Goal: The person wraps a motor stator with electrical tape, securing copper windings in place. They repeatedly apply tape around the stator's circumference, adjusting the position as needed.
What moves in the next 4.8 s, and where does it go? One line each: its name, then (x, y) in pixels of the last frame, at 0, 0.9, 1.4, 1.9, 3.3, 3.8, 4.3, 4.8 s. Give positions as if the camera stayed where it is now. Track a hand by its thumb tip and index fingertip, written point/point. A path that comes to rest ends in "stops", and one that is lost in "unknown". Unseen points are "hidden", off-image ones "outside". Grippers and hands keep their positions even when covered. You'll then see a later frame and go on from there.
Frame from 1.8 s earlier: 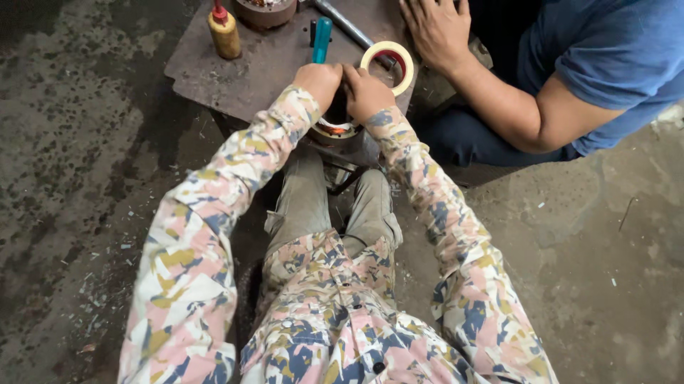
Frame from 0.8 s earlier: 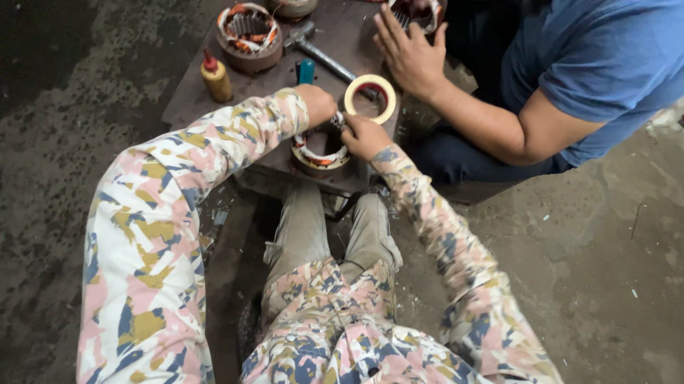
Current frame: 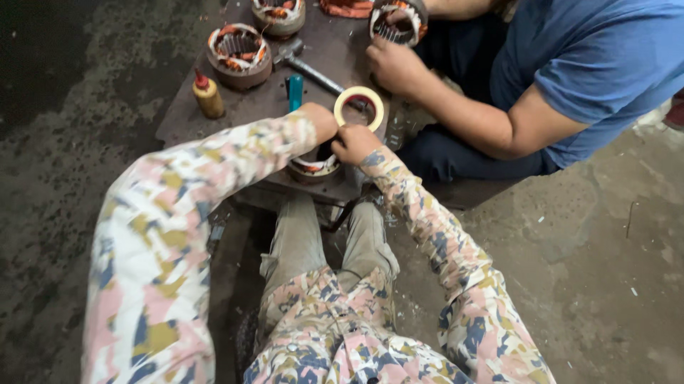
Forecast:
motor stator with copper windings: (314, 154) (317, 149) (315, 144) (315, 140) (331, 157) (322, 148) (321, 152) (322, 162)
left hand: (326, 134)/(325, 132) (317, 128)/(317, 126) (317, 120)/(318, 111) (308, 197)/(314, 183) (294, 140)/(314, 135) (291, 124)/(285, 122) (299, 120)/(307, 111) (309, 141)/(316, 135)
right hand: (334, 144)/(338, 138) (337, 140)/(338, 132) (339, 136)/(335, 121) (351, 246)/(348, 241) (340, 267)/(339, 265) (347, 229)/(349, 228) (313, 135)/(314, 118) (330, 140)/(326, 133)

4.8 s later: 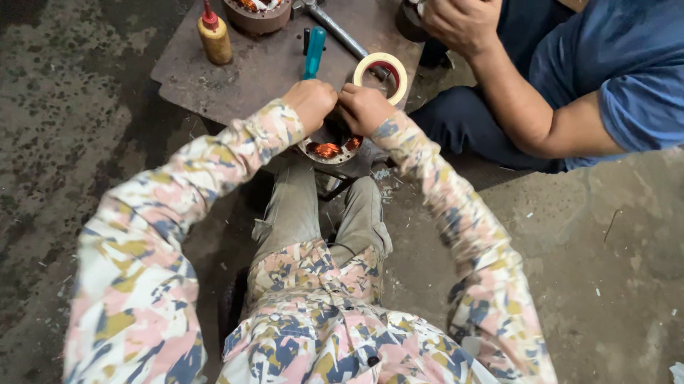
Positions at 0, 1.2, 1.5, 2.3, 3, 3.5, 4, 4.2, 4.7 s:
left hand: (319, 108)/(327, 103) (335, 92)/(325, 95) (330, 101)/(330, 98) (321, 96)/(321, 94) (330, 95)/(329, 93) (327, 139)/(329, 123) (328, 148)/(322, 142) (328, 150)/(323, 144) (324, 170)/(326, 138)
right hand: (341, 111)/(338, 102) (340, 96)/(349, 100) (346, 106)/(351, 101) (342, 106)/(343, 98) (343, 95)/(342, 95) (352, 109)/(357, 96) (335, 150)/(336, 137) stops

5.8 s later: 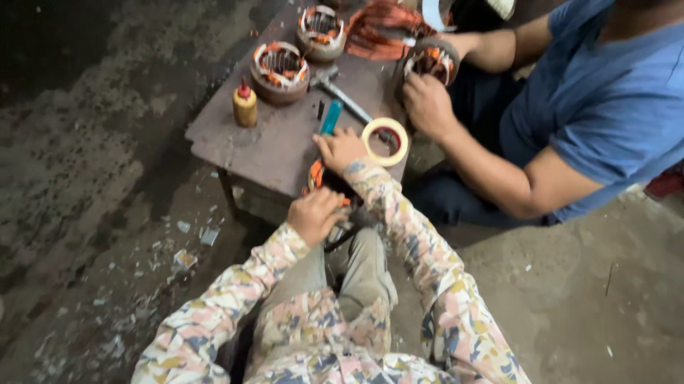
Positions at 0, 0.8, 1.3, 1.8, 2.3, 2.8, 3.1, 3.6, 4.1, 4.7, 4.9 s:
motor stator with copper windings: (335, 183) (331, 171) stops
left hand: (342, 216)/(341, 198) (305, 158)/(318, 155) (335, 146)/(340, 141) (332, 146)/(337, 142) (336, 140)/(337, 124) (299, 128)/(298, 129) (300, 132)/(306, 118) (325, 127)/(323, 125) (325, 137)/(332, 120) (327, 129)/(333, 121) (321, 131)/(327, 120)
right hand: (319, 146)/(319, 139) (352, 155)/(362, 153) (347, 155)/(345, 143) (348, 153)/(350, 148) stops

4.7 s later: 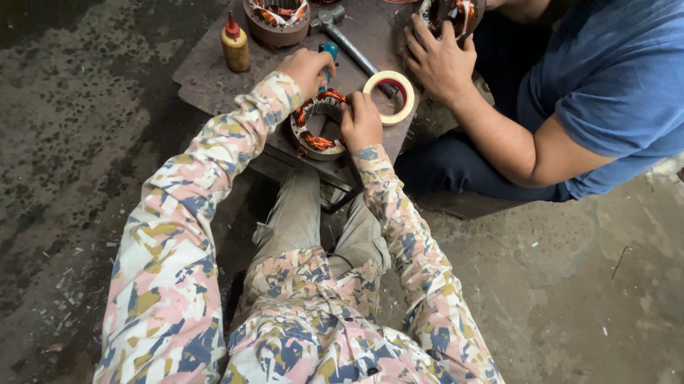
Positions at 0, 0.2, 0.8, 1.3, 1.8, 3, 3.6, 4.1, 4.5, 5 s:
left hand: (324, 81)/(330, 72) (317, 82)/(324, 71) (324, 82)/(327, 74) (323, 82)/(328, 67) (333, 99)/(331, 86) (331, 98)/(331, 90) (337, 97)/(333, 92) (336, 90)/(332, 87) (338, 88)/(335, 86) (336, 90)/(335, 93)
right hand: (343, 105)/(348, 102) (343, 106)/(347, 102) (342, 105)/(348, 102) (343, 104)/(348, 102) (343, 106)/(349, 104) (336, 99)/(337, 94) (340, 95)/(339, 106) (332, 79)/(334, 94) (331, 89)/(335, 89) (335, 90)/(341, 98)

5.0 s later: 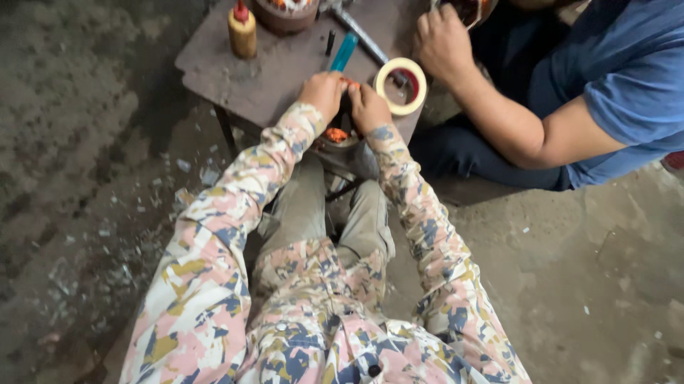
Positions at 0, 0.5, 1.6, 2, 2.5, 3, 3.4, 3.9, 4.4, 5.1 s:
motor stator with copper windings: (339, 117) (340, 115) (338, 115) (339, 113) (341, 113) (339, 114) (342, 116) (342, 115) (342, 105) (334, 91)
left hand: (346, 78)/(345, 80) (348, 75)/(343, 78) (346, 93)/(346, 91) (346, 80)/(341, 74) (314, 99)/(311, 88) (322, 98)/(317, 91) (337, 89)/(341, 78) (344, 84)/(343, 86) (356, 75)/(361, 72) (323, 66)/(326, 65)
right hand: (347, 79)/(352, 86) (348, 73)/(352, 80) (354, 96)/(349, 79) (354, 94)/(352, 84) (357, 93)/(362, 80) (350, 108)/(367, 102) (357, 120)/(373, 126) (347, 87)/(349, 78) (406, 47)/(401, 40) (342, 60)/(339, 48)

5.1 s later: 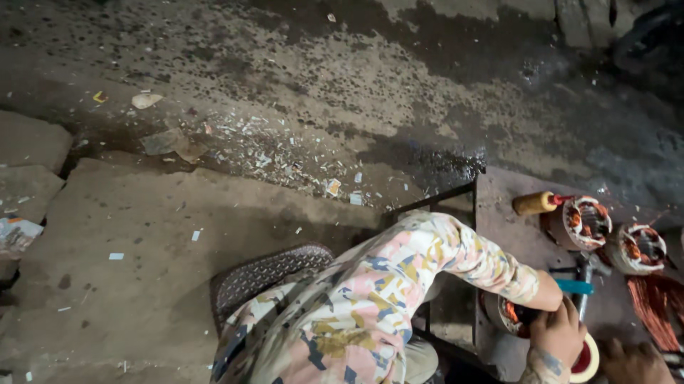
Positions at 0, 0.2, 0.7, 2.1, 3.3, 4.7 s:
motor stator with copper windings: (517, 306) (516, 309) (514, 329) (508, 323) (500, 314) (503, 312)
left hand: (544, 291)/(544, 292) (530, 292)/(529, 293) (547, 330)/(545, 327) (550, 328)/(549, 326) (532, 331)/(535, 327) (534, 309)/(542, 308)
right hand: (546, 303)/(553, 297) (595, 354)/(586, 335) (543, 335)/(554, 323) (536, 318)/(542, 324) (530, 321)/(538, 323) (531, 324)/(548, 316)

